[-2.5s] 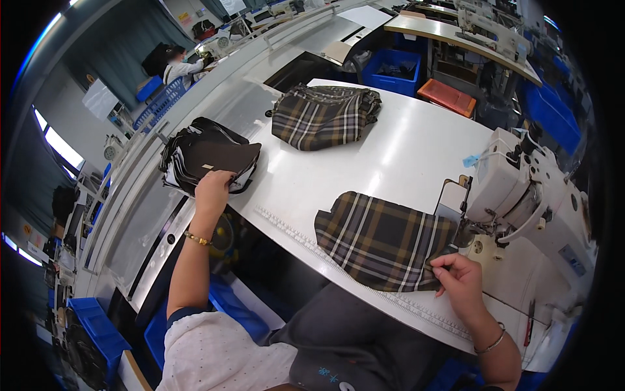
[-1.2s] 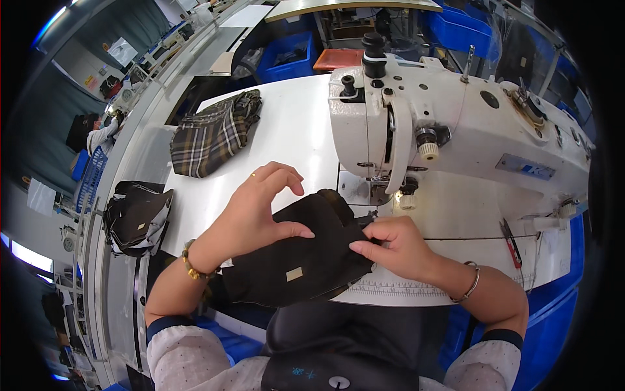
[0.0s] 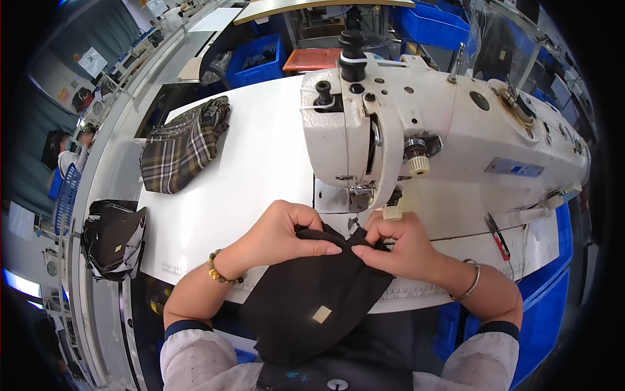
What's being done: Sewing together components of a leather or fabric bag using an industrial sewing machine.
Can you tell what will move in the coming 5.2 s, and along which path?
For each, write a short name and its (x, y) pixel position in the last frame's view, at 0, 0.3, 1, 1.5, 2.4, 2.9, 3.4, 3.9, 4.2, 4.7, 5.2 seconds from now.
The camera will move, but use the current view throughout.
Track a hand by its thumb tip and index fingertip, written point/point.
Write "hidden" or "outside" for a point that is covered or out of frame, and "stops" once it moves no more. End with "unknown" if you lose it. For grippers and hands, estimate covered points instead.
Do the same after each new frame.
dark brown fabric panel with sticker: (314, 291) (316, 296) (319, 300) (319, 301) (300, 289) (304, 295) (312, 294) (311, 294) (309, 286) (287, 287) (283, 251)
plaid fabric panel: hidden hidden hidden hidden (355, 283) hidden hidden hidden hidden hidden (296, 293)
left hand: (333, 253)/(314, 247) (333, 260)/(311, 254) (342, 262)/(338, 255) (336, 265)/(335, 259) (317, 235)/(312, 232) (323, 242)/(316, 238) (318, 243)/(312, 240) (320, 248)/(313, 243) (320, 235)/(317, 235) (321, 245)/(314, 241) (335, 200)/(343, 181)
right hand: (357, 249)/(375, 248) (358, 259)/(375, 257) (357, 267)/(372, 263) (355, 258)/(363, 256) (352, 260)/(346, 241) (349, 272)/(364, 264) (353, 255)/(357, 250) (352, 262)/(359, 257) (351, 264)/(353, 259) (355, 279)/(341, 276) (348, 233)/(358, 236)

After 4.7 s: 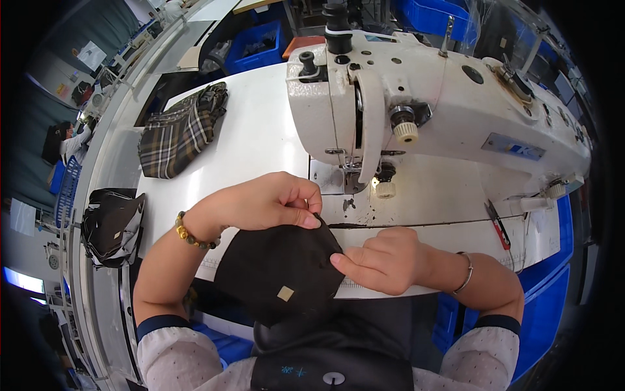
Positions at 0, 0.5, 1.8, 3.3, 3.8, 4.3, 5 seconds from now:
dark brown fabric panel with sticker: (281, 269) (279, 233) (269, 183) (265, 188) (274, 192) (275, 194) (271, 188)
plaid fabric panel: hidden (292, 276) (313, 230) (293, 237) hidden hidden hidden
left hand: (317, 225)/(310, 222) (332, 182)/(341, 162) (313, 206)/(331, 184) (333, 195)/(336, 185) (329, 220)/(337, 204) (331, 221)/(340, 202) (333, 207)/(342, 186)
right hand: (351, 262)/(337, 258) (346, 215)/(356, 219) (342, 240)/(339, 222) (339, 260)/(340, 224) (341, 260)/(341, 226) (338, 271)/(340, 232) (339, 260)/(339, 219)

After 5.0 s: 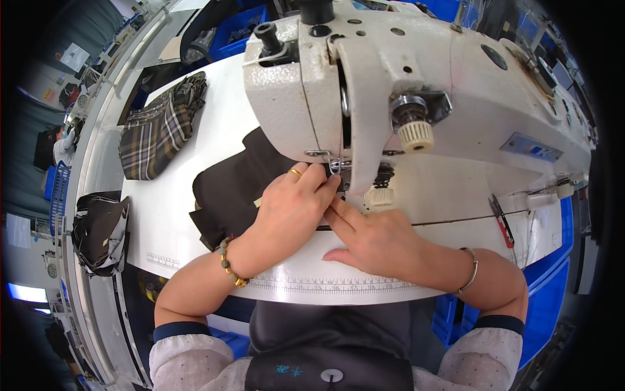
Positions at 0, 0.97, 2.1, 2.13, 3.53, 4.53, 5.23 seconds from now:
dark brown fabric panel with sticker: (254, 186) (270, 195) (281, 199) (281, 201) (287, 195) (281, 180) (280, 175)
plaid fabric panel: hidden (279, 277) (295, 283) (296, 283) hidden hidden hidden
left hand: (322, 204)/(332, 180) (302, 227)/(319, 205) (315, 242)/(331, 212) (314, 247)/(332, 216) (320, 245)/(334, 212) (316, 227)/(327, 213) (318, 232)/(330, 217)
right hand: (330, 260)/(329, 216) (328, 281)/(323, 230) (341, 244)/(336, 233) (340, 248)/(336, 237) (346, 260)/(341, 246) (349, 252)/(340, 232) (345, 261)/(338, 241)

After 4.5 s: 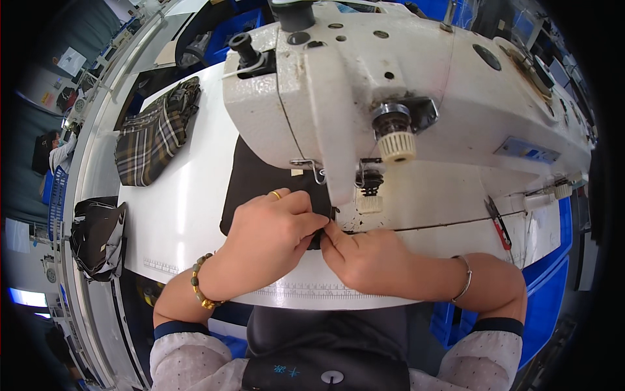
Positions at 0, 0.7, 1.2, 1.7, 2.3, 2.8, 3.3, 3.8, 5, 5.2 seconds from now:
dark brown fabric panel with sticker: (273, 186) (272, 181) (263, 165) (259, 161) (259, 163) (262, 159) (254, 152) (256, 157) (248, 183) (250, 189)
left hand: (309, 232)/(319, 218) (311, 236)/(323, 222) (304, 207)/(319, 190) (310, 204)/(321, 193) (305, 219)/(320, 199) (314, 215)/(326, 196) (310, 195)/(320, 182) (307, 209)/(319, 191) (305, 226)/(319, 208) (311, 228)/(324, 209)
right hand: (342, 256)/(333, 236) (339, 265)/(332, 246) (336, 230)/(330, 216) (337, 232)/(332, 216) (337, 247)/(327, 231) (335, 250)/(328, 234) (338, 232)/(331, 218) (339, 235)/(326, 216) (338, 249)/(322, 235) (337, 254)/(335, 243)

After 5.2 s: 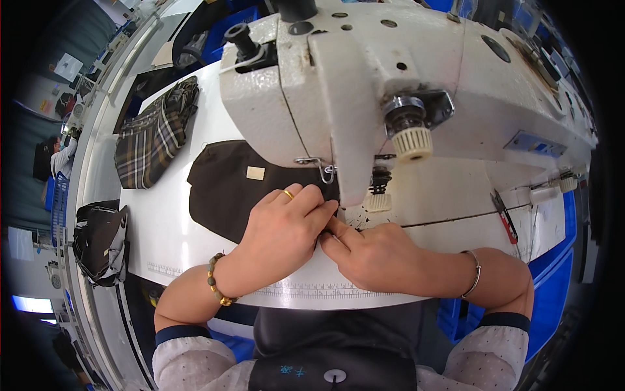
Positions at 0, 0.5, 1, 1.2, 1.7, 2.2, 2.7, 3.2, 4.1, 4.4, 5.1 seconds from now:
dark brown fabric panel with sticker: (252, 190) (248, 183) (250, 190) (250, 192) (289, 282) (300, 274) (302, 279) (300, 282) (267, 239) (252, 212) (253, 180)
left hand: (316, 227)/(329, 207) (315, 211)/(323, 199) (296, 192)/(291, 166) (298, 196)/(291, 164) (292, 256)/(266, 231) (312, 240)/(304, 218) (325, 246)/(318, 227) (319, 250)/(319, 236) (307, 186)/(297, 159) (307, 213)/(320, 180) (319, 193)/(322, 165)
right hand: (343, 253)/(341, 242) (342, 241)/(339, 231) (329, 237)/(339, 225) (328, 244)/(339, 223) (330, 258)/(339, 231) (339, 244)/(349, 241) (342, 246)/(354, 244) (336, 247)/(351, 244) (353, 228)/(332, 217) (356, 215)/(332, 199) (356, 214)/(340, 192)

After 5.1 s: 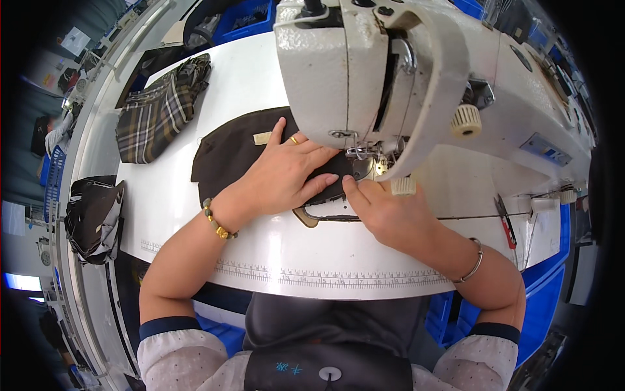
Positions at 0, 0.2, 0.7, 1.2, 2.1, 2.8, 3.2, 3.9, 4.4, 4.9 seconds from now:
dark brown fabric panel with sticker: (262, 161) (263, 158) (265, 141) (262, 148) (286, 207) (290, 216) (291, 198) (294, 160) (284, 142) (265, 142)
left hand: (328, 180)/(333, 153) (328, 181)/(331, 151) (326, 162)/(331, 150) (314, 180)/(332, 170) (329, 284)/(323, 215) (306, 294)/(312, 274) (321, 267)/(342, 234) (330, 205)/(343, 182) (322, 180)/(330, 170) (325, 188)/(333, 169)
right hand: (364, 204)/(349, 180) (364, 206)/(349, 180) (363, 207)/(350, 188) (363, 206)/(348, 191) (362, 211)/(353, 193) (340, 283)/(337, 276) (345, 283)/(342, 270) (356, 234)/(355, 217) (359, 226)/(353, 211) (361, 223)/(358, 210)

